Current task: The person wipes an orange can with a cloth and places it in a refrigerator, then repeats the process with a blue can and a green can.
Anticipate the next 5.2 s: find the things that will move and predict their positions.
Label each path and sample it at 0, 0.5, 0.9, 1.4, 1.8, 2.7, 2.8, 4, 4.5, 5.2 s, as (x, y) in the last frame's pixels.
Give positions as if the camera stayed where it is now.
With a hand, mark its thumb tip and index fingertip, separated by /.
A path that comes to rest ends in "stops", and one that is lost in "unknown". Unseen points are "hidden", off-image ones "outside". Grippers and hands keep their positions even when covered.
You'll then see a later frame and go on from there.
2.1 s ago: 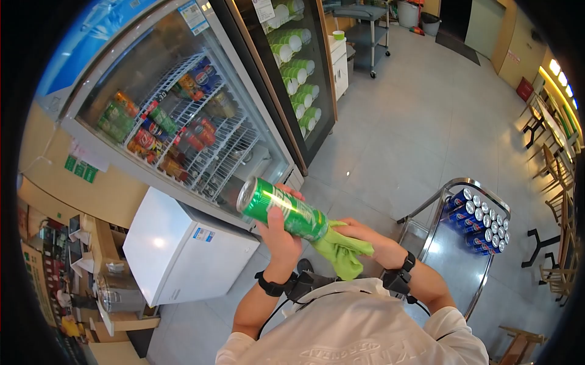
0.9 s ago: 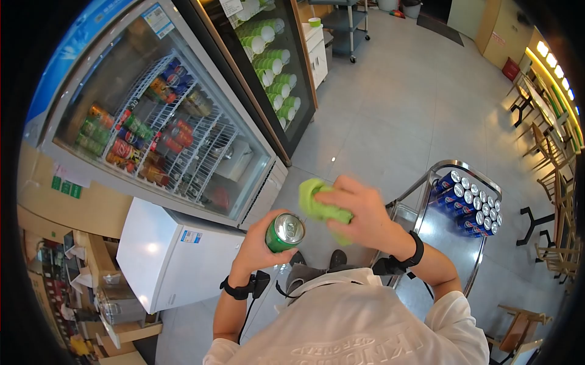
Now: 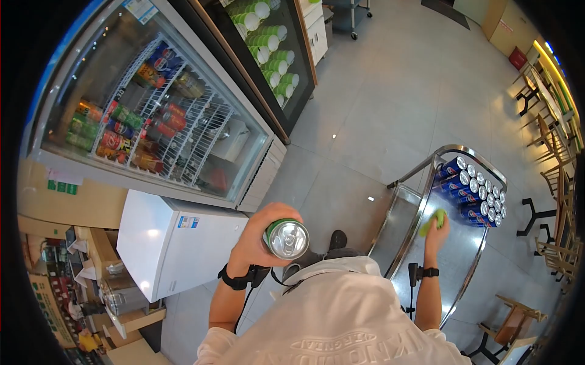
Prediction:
green soda can: (286, 238) (298, 221) (225, 216) (174, 268) (165, 271) (201, 236) (203, 223) (115, 133) (88, 100) (88, 112)
light green cloth: (433, 222) (437, 254) (431, 259) stops
glass refrigerator door: (160, 119) (160, 119) (160, 119) (144, 117) (146, 107) (207, 53) (233, 41) outside stops
left hand: (296, 256)/(299, 218) (308, 242)/(311, 203) (241, 231)/(226, 204) (170, 263)/(173, 256) (157, 267)/(161, 262) (175, 230)/(194, 218) (175, 218)/(196, 204) (90, 158)/(89, 145) (93, 167)/(89, 174) (96, 168)/(91, 175)
right hand: (436, 219)/(443, 214) (438, 256)/(450, 257) (366, 207)/(374, 190) (168, 213)/(164, 209) (163, 204)/(160, 198) (265, 211)/(265, 184) (280, 199)/(284, 173) (116, 144)/(120, 131) (86, 106)/(91, 97) (91, 117)/(91, 105)

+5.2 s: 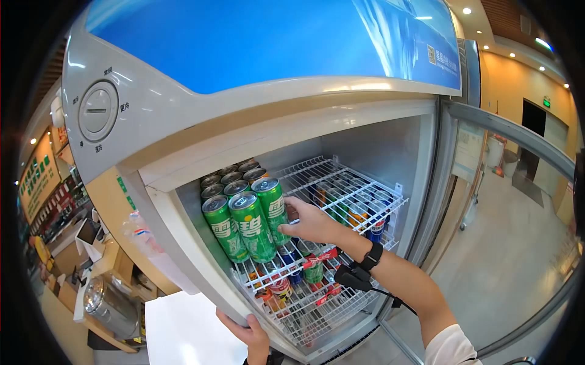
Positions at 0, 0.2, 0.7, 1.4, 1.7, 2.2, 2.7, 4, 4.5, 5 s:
glass refrigerator door: (507, 237) (507, 237) (507, 237) (496, 245) (501, 254) (470, 272) (335, 245) (326, 279) stops
left hand: (249, 315)/(223, 302) (249, 315)/(223, 302) (258, 326)/(236, 315) (259, 343)/(241, 322) (259, 344)/(242, 321) (239, 346)/(240, 318) (233, 341)/(242, 318) outside outside unknown
right hand: (280, 230)/(281, 203) (278, 230)/(281, 202) (504, 339)/(518, 319) (533, 324)/(519, 320) outside/(501, 347) outside (266, 359)/(283, 343) unknown

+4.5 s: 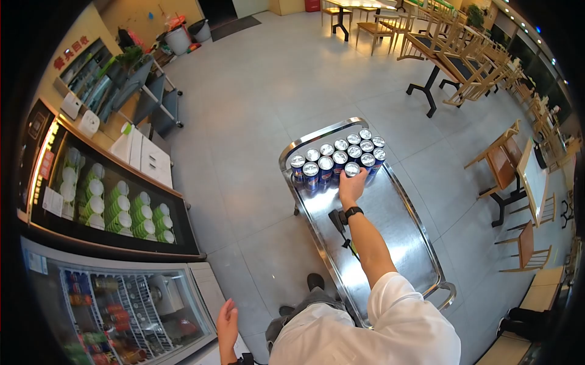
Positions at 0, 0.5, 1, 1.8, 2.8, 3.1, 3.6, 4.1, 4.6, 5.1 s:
light green cloth: (353, 247) (353, 247) (360, 234) (170, 336) outside outside (157, 364) (149, 357) (151, 353) outside
blue Pepsi can: (352, 174) (298, 255) (270, 281) (175, 341) outside outside outside outside (150, 359) (151, 357)
left hand: (234, 310)/(230, 300) (304, 269)/(288, 244) (249, 273)/(276, 272) (158, 340)/(168, 329) (142, 364)/(146, 357) (140, 364)/(148, 359) outside/(143, 359) outside/(144, 358) (137, 357)/(141, 347) (138, 354)/(146, 347)
right hand: (344, 171)/(361, 169) (300, 256)/(309, 236) (357, 246)/(361, 231) (168, 346)/(155, 342) outside outside outside outside/(139, 362) (151, 363)/(139, 359) outside

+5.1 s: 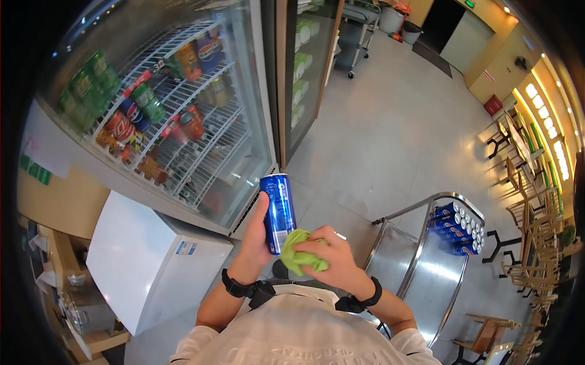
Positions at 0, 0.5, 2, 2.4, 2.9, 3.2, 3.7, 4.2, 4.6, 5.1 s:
light green cloth: (302, 254) (301, 265) (241, 243) (269, 277) (274, 255) (313, 228) (418, 252) (464, 235) (444, 264) (438, 276)
blue Pepsi can: (279, 214) (289, 224) (250, 211) (246, 219) (272, 267) (303, 246) (352, 262) (392, 250) (397, 249) (263, 269)
left hand: (261, 194)/(284, 198) (267, 201)/(298, 209) (235, 188)/(252, 194) (248, 213)/(246, 195) (293, 264)/(300, 233) (315, 259)/(308, 226) (365, 273)/(366, 254) (400, 258)/(392, 236) (403, 240)/(394, 230) (250, 261)/(257, 250)
right hand: (306, 261)/(302, 244) (298, 267)/(295, 252) (262, 250)/(253, 241) (280, 245)/(277, 242) (296, 247)/(293, 226) (306, 231)/(310, 218) (368, 260)/(372, 245) (446, 231)/(443, 228) (440, 262)/(448, 264) (316, 236)/(314, 220)

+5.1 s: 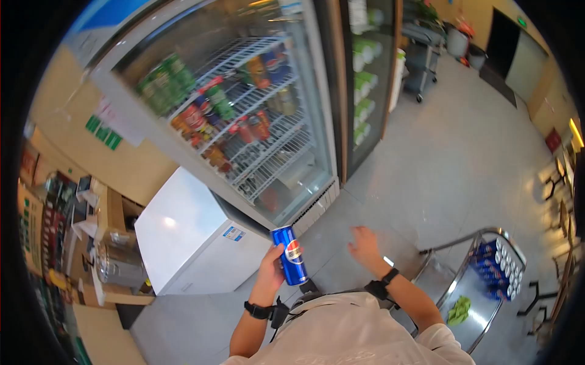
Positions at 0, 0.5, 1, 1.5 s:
glass refrigerator door: (242, 119) (274, 102) (270, 102) (256, 105)
blue Pepsi can: (290, 255) (202, 276) (203, 268) (235, 299)
left hand: (279, 244)/(290, 239) (186, 270)/(201, 263) (184, 267)/(200, 258) (222, 296)/(231, 290)
right hand: (352, 244)/(353, 228) (209, 198)/(207, 193) (223, 204)/(217, 196) (250, 230)/(245, 221)

